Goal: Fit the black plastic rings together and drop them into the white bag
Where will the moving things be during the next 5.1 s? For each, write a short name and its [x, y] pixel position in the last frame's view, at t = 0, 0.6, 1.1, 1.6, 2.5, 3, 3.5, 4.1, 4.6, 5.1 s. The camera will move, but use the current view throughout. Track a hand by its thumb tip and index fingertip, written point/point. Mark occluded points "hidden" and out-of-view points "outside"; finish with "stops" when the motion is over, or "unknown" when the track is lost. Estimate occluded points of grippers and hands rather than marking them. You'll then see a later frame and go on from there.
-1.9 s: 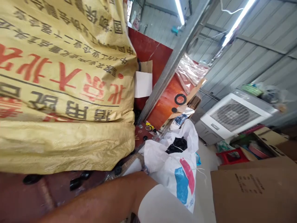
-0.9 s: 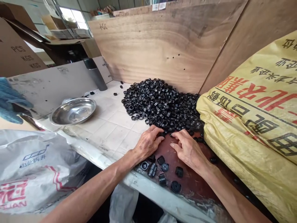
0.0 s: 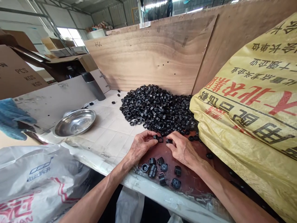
black plastic ring: [155, 137] [157, 138] [158, 140] [160, 140] [160, 141] [162, 167] stops
small black plastic insert ring: [169, 141] [164, 138] [163, 140] hidden hidden hidden hidden hidden hidden hidden
small black plastic insert ring: hidden hidden hidden hidden hidden hidden [174, 141] [164, 142] [165, 142] [166, 140]
left hand: [160, 140]/[159, 136] [159, 143]/[160, 137] [161, 144]/[161, 139] [163, 145]/[163, 140] [161, 144]/[162, 141] [163, 148]/[157, 150] [158, 144]/[160, 139] [159, 147]/[161, 137] stops
right hand: [169, 143]/[166, 140] [166, 141]/[169, 143] [164, 142]/[162, 140] [166, 141]/[163, 139] [164, 143]/[164, 143] [175, 144]/[177, 144] [173, 142]/[172, 141] [163, 145]/[162, 141] [166, 143]/[163, 139] [166, 143]/[166, 140]

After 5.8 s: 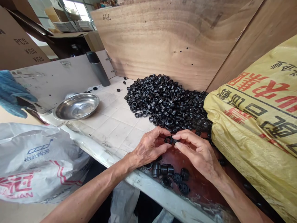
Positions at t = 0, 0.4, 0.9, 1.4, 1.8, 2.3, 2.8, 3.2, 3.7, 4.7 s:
left hand: [170, 146]/[170, 136] [171, 147]/[170, 136] [172, 147]/[172, 138] [172, 147]/[177, 137] [174, 143]/[172, 137] [173, 145]/[173, 139] [174, 148]/[174, 142] [175, 145]/[171, 140] [175, 146]/[172, 140] [173, 143]/[171, 137]
right hand: [177, 143]/[174, 139] [179, 140]/[177, 132] [175, 142]/[174, 139] [175, 141]/[174, 141] [177, 143]/[172, 142] [176, 142]/[174, 139] [177, 140]/[182, 153] [176, 143]/[175, 142] [178, 142]/[175, 140] [176, 144]/[180, 154]

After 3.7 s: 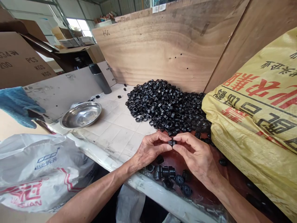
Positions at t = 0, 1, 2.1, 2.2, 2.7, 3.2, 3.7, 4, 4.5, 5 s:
black plastic ring: [172, 143] [170, 141] [168, 162] stops
small black plastic insert ring: hidden [180, 137] [180, 137] [180, 137] [176, 144] [176, 140] [175, 141] hidden hidden hidden
left hand: [173, 148]/[171, 142] [171, 145]/[170, 140] [173, 144]/[167, 141] [173, 145]/[170, 139] [171, 146]/[172, 141] [170, 144]/[172, 137] [172, 146]/[172, 140] stops
right hand: [176, 144]/[174, 142] [175, 146]/[179, 156] [187, 141]/[184, 137] [183, 142]/[179, 135] [178, 144]/[173, 140] [175, 141]/[175, 138] [176, 143]/[174, 135] [176, 142]/[174, 142] [176, 143]/[174, 140] [176, 142]/[181, 154]

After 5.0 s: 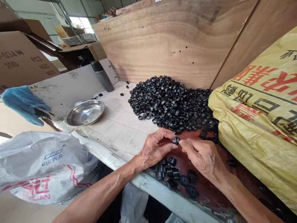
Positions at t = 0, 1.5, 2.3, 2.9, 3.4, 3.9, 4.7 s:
black plastic ring: [176, 141] [178, 146] [172, 151] hidden hidden hidden hidden
bunch of assembled black rings: [174, 175] [174, 175] [174, 175] [170, 197] [144, 208] hidden hidden
small white plastic bag: [137, 207] [137, 207] [137, 207] [137, 207] [137, 207] outside outside
left hand: [178, 147]/[177, 140] [181, 150]/[177, 142] [172, 155]/[176, 150] [165, 220]/[173, 188] outside unknown
right hand: [182, 141]/[187, 154] [181, 143]/[182, 148] [177, 143]/[182, 151] [161, 212]/[162, 175] [148, 222]/[142, 208] outside [200, 155]/[220, 138]

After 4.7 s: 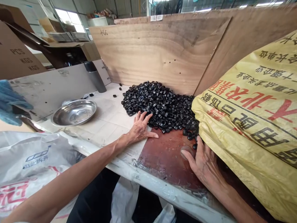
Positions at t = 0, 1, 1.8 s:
handful of loose black rings: [148, 119] [157, 134] [159, 134]
left hand: [158, 138]/[152, 114] [160, 148]/[157, 139] [163, 144]/[161, 144]
right hand: [184, 148]/[199, 135] [188, 138]/[187, 137] [168, 148]/[167, 147]

